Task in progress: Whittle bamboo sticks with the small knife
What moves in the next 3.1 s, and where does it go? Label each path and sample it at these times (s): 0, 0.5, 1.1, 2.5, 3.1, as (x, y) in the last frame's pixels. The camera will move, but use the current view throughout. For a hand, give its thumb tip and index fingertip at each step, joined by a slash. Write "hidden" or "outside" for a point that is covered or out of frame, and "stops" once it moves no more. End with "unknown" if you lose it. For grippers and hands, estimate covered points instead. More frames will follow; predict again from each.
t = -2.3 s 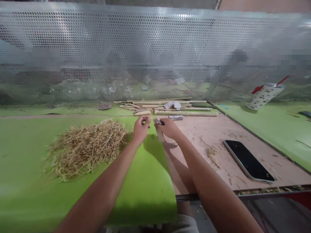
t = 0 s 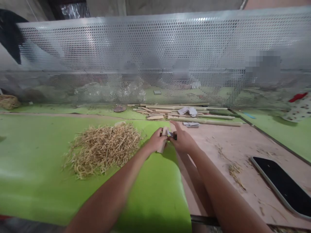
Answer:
small utility knife: (173, 135) (170, 136) (169, 136) (164, 138) (169, 133)
short flat bamboo piece: (163, 140) (165, 134) (164, 135) hidden (155, 133)
left hand: (167, 138)/(168, 134) (173, 138)/(169, 138) (172, 137)/(167, 141) unknown
right hand: (171, 138)/(170, 122) (171, 139)/(169, 134) (170, 138)/(169, 135) (164, 142)/(162, 132) (168, 133)/(164, 131)

